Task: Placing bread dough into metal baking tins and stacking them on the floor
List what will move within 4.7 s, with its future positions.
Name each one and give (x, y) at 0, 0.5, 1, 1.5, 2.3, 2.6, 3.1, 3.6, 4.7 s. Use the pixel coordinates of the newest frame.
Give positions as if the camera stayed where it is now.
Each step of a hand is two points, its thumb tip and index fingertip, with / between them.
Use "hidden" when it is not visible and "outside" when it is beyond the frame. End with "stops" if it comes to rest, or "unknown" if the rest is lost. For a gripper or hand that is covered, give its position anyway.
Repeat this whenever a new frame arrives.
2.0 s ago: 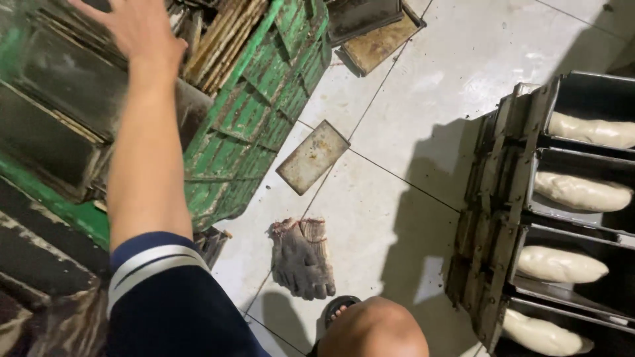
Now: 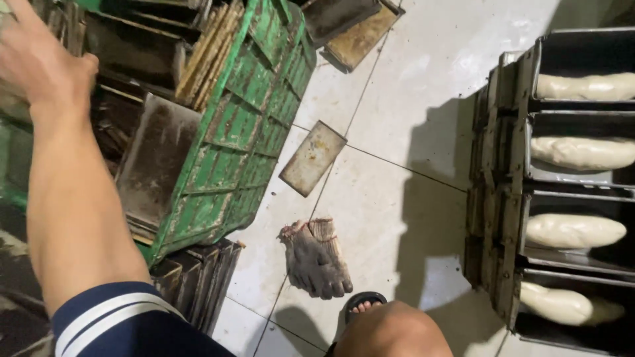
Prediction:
stack of stained metal lids: (50, 35) (110, 85) (213, 170) (397, 190) (476, 213) stops
stained metal tin lid: hidden hidden hidden hidden (374, 183) (420, 243) (409, 259) (417, 257) (486, 254)

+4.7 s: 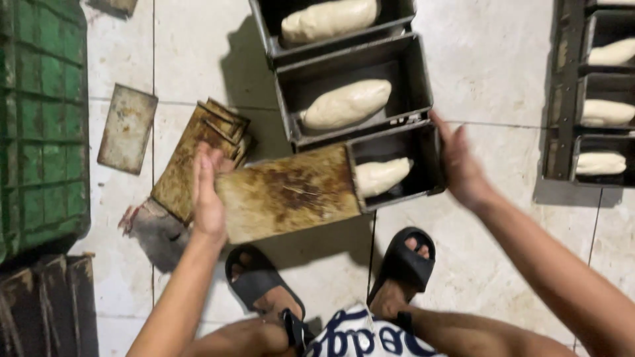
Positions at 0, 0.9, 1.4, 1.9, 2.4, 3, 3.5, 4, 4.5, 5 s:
stained metal tin lid: (288, 193) (356, 193) stops
stained metal tin lid: hidden (205, 146) (219, 131) (246, 116) (306, 99) (344, 111) stops
stained metal tin lid: hidden hidden hidden hidden hidden (198, 144) (180, 161) (183, 38) (181, 36) (183, 41)
left hand: (203, 158)/(204, 142) (217, 184)/(188, 130) (215, 187)/(232, 86) (247, 167)/(270, 72) (205, 73)/(210, 56) (231, 175)/(187, 127) (205, 183)/(151, 136) (196, 102)/outside (182, 102)/outside (186, 109)/outside
right hand: (464, 128)/(427, 109) (480, 115)/(493, 62) (358, 145)/(346, 41) (363, 147)/(339, 41) (421, 20)/(401, 18) (497, 10)/outside outside (371, 58)/outside (369, 62)/outside (365, 65)/outside

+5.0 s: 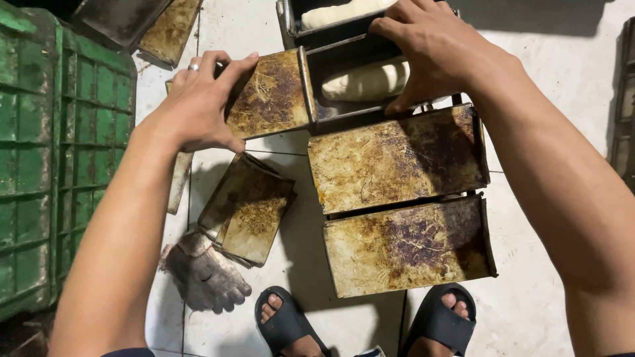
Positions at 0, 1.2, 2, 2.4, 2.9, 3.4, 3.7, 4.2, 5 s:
stained metal tin lid: (243, 99) (361, 68) stops
stained metal tin lid: hidden hidden (166, 65) outside outside outside outside outside (555, 1)
four joined baking tins with dough: (626, 111) (626, 111) (626, 111) (626, 111) (626, 111) (626, 111) (626, 111) (626, 111) outside
left hand: (238, 155)/(256, 57) (259, 109)/(225, 92) (221, 120)/(193, 18) (224, 81)/outside (266, 68)/outside outside outside (361, 16)/outside (539, 72)/(547, 27)
right hand: (398, 114)/(372, 25) (406, 39)/(406, 16) (359, 13)/outside (348, 29)/outside (346, 34)/outside outside outside outside outside

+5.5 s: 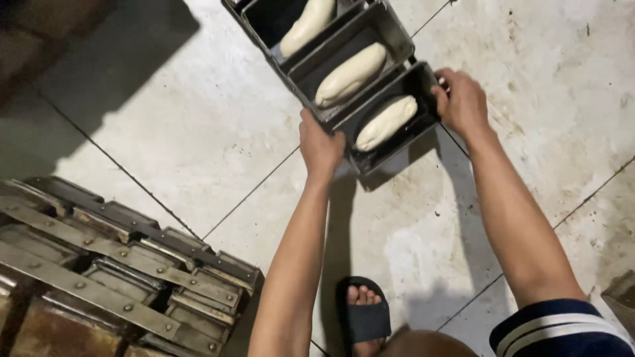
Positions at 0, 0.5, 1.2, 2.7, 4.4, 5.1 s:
four joined baking tins with dough: (332, 50) (338, 115) (206, 137) outside outside outside
left hand: (339, 133)/(317, 111) (307, 123)/(293, 132) (126, 160)/(164, 150) outside outside outside
right hand: (437, 90)/(437, 78) (390, 73)/(388, 83) outside/(341, 23) (1, 339)/(43, 289) outside outside

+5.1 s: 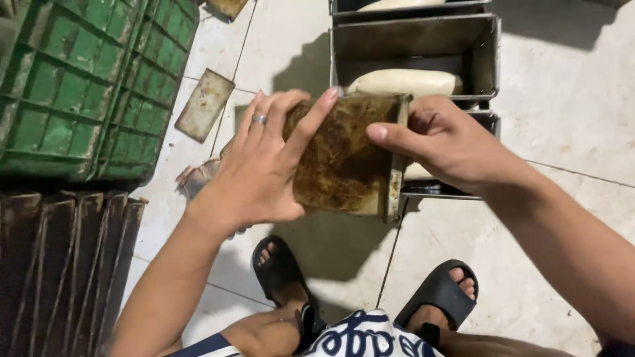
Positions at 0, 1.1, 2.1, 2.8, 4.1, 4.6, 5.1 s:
stained metal tin lid: (322, 157) (250, 151) (249, 170) (251, 180) (308, 155) (419, 157) (419, 157)
left hand: (323, 199)/(327, 94) (233, 196)/(280, 113) (254, 215)/(292, 128) (272, 228)/(305, 137) (209, 102)/(224, 63) (312, 92)/(311, 53) (258, 175)/(254, 135)
right hand: (377, 136)/(387, 158) (415, 220)/(400, 118) (408, 218)/(399, 119) (414, 222)/(402, 123) (612, 92)/(542, 40) (570, 105)/(525, 48) (562, 116)/(562, 72)

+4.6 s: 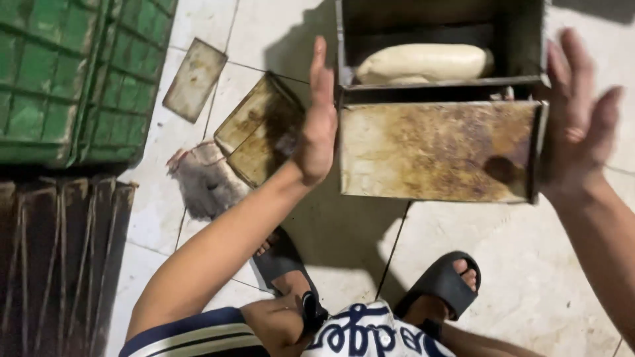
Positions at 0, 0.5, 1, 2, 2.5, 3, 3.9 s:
stained metal tin lid: hidden (266, 152) (258, 152) (256, 34) (256, 27) (252, 20) (261, 34)
left hand: (329, 81)/(322, 38) (255, 168)/(251, 126) (263, 179)/(261, 130) (243, 103)/outside (244, 98)/outside (225, 77)/outside (223, 93)/outside
right hand: (622, 98)/(562, 33) (594, 109)/(594, 61) (455, 53)/outside (428, 91)/outside (425, 98)/outside (416, 101)/outside (424, 104)/outside

